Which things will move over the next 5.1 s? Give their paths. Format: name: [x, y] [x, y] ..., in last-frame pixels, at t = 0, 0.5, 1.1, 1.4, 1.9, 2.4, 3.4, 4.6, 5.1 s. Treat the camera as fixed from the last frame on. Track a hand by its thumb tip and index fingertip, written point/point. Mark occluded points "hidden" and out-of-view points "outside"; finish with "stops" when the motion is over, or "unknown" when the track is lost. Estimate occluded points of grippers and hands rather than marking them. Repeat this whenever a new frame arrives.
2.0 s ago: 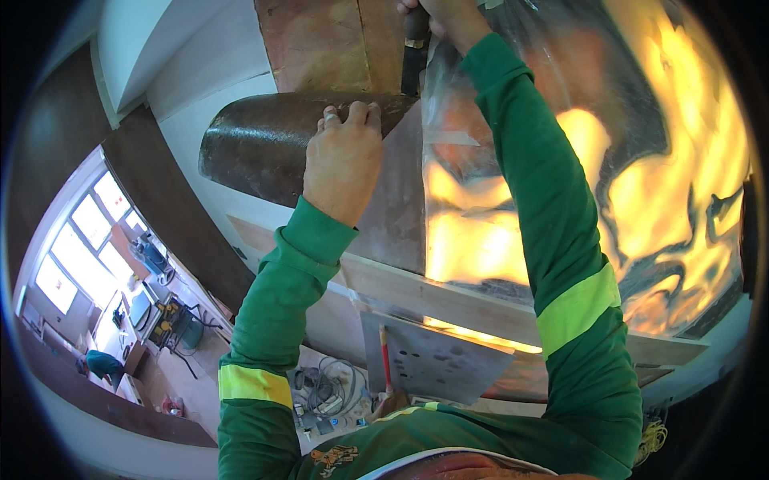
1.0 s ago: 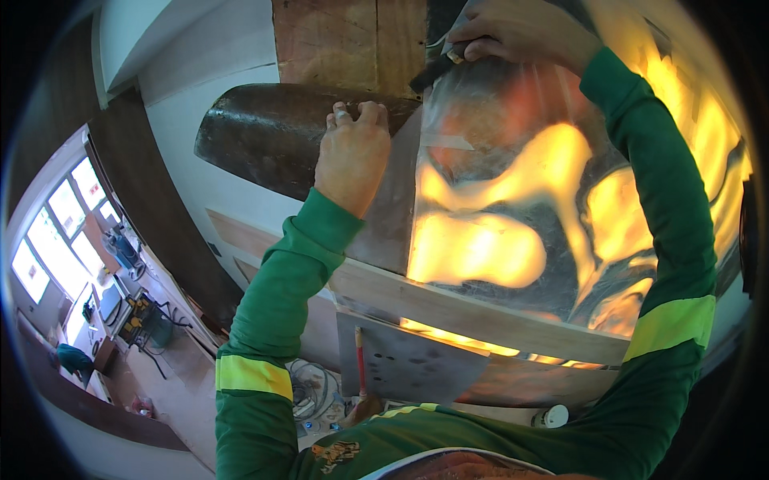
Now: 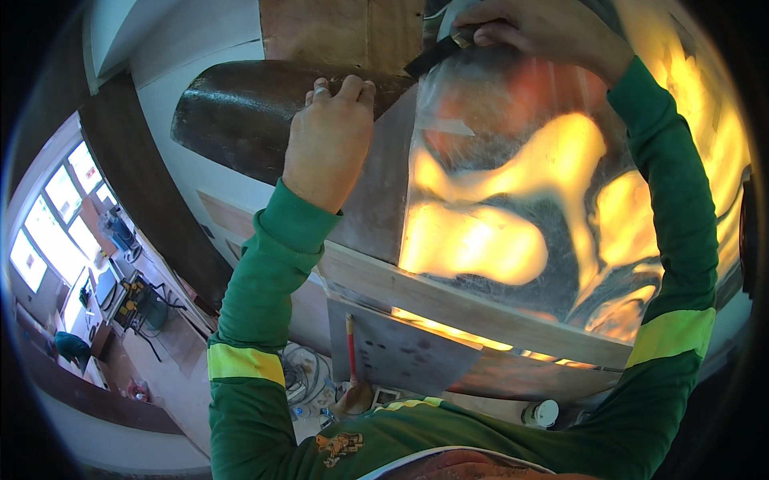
dark-bladed scraper: [452, 44] [444, 43] [446, 37] [437, 36] [425, 34] [375, 69] hidden [405, 56] [420, 50]
curled dark brown veneer sheet: [267, 114] [264, 115] [265, 116] [265, 114] [268, 113] [251, 124] [265, 118] stops
left hand: [355, 113]/[363, 86] [351, 113]/[366, 85] [351, 116]/[365, 85] [354, 119]/[367, 87] [356, 113]/[372, 84] [339, 115]/[351, 91] [354, 118]/[364, 89] [354, 122]/[354, 100] [358, 118]/[358, 97]
right hand: [489, 36]/[472, 25] [481, 33]/[464, 19] [479, 26]/[459, 15] [478, 22]/[456, 7] [453, 13]/[445, 10] [359, 42]/[361, 33] outside outside outside

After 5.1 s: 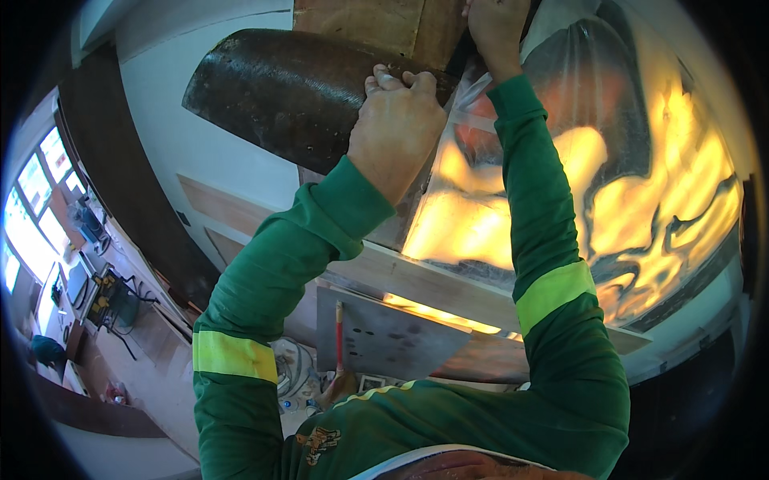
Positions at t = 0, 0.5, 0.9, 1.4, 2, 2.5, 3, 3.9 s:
dark-bladed scraper: [464, 48] [467, 56] [470, 52] [446, 40] hidden hidden [453, 52] [441, 53]
left hand: [403, 103]/[406, 83] [403, 103]/[409, 85] [403, 110]/[404, 86] [399, 109]/[410, 82] [394, 114]/[410, 86] [394, 116]/[413, 86] [385, 121]/[404, 91] [406, 113]/[418, 87]

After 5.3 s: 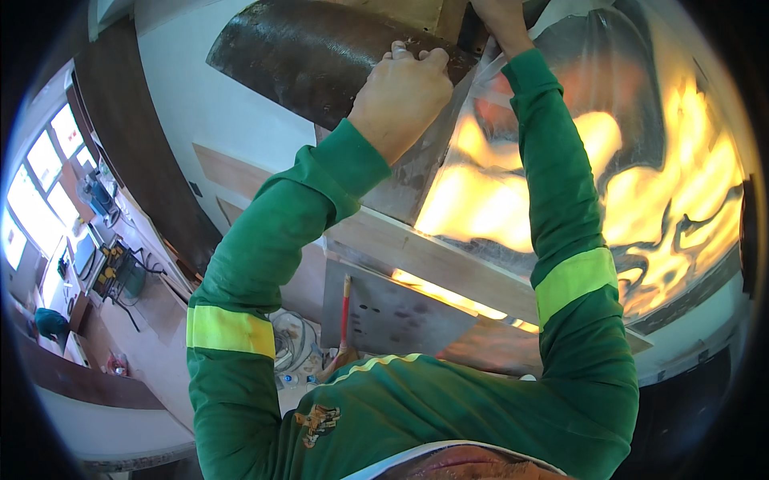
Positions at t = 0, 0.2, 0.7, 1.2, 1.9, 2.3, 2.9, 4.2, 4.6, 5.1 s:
dark-bladed scraper: [471, 25] [484, 19] [487, 37] [479, 39] [483, 24] [478, 31] [481, 18] [459, 6] [436, 9] [436, 7]
curled dark brown veneer sheet: [322, 60] [323, 56] [334, 58] [332, 55] [335, 53] [335, 51] [330, 58] [356, 77] [358, 77] [363, 79]
left hand: [421, 85]/[427, 73] [418, 87]/[432, 64] [416, 88]/[434, 64] [412, 84]/[436, 62] [415, 84]/[438, 61] [409, 89]/[439, 63] [423, 90]/[427, 73] [381, 17]/[376, 19] [386, 20]/[380, 20] [381, 23]/[379, 22]

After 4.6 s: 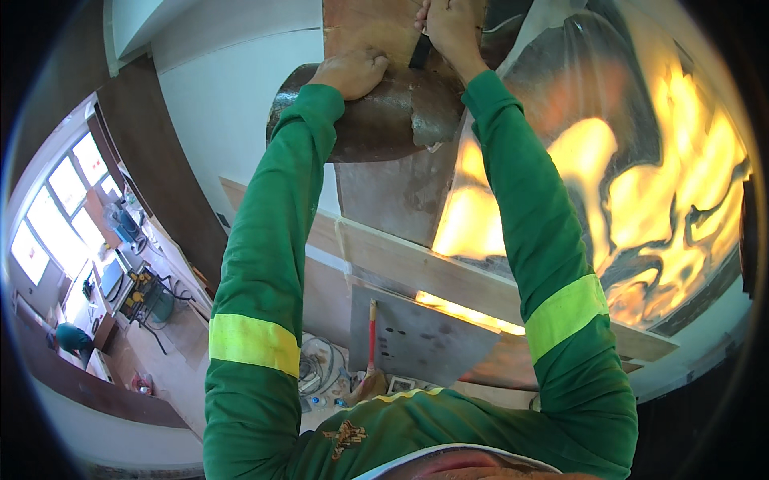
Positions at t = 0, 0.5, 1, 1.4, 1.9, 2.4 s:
curled dark brown veneer sheet: [364, 114] [369, 116] [366, 122] [369, 123] [376, 125] [375, 122]
left hand: [382, 60]/[378, 59] [378, 63]/[377, 60] [378, 66]/[375, 62] [379, 67]/[381, 62] [389, 77]/[382, 72] [380, 74]/[375, 68]
right hand: outside outside [445, 2]/[444, 8] outside outside outside

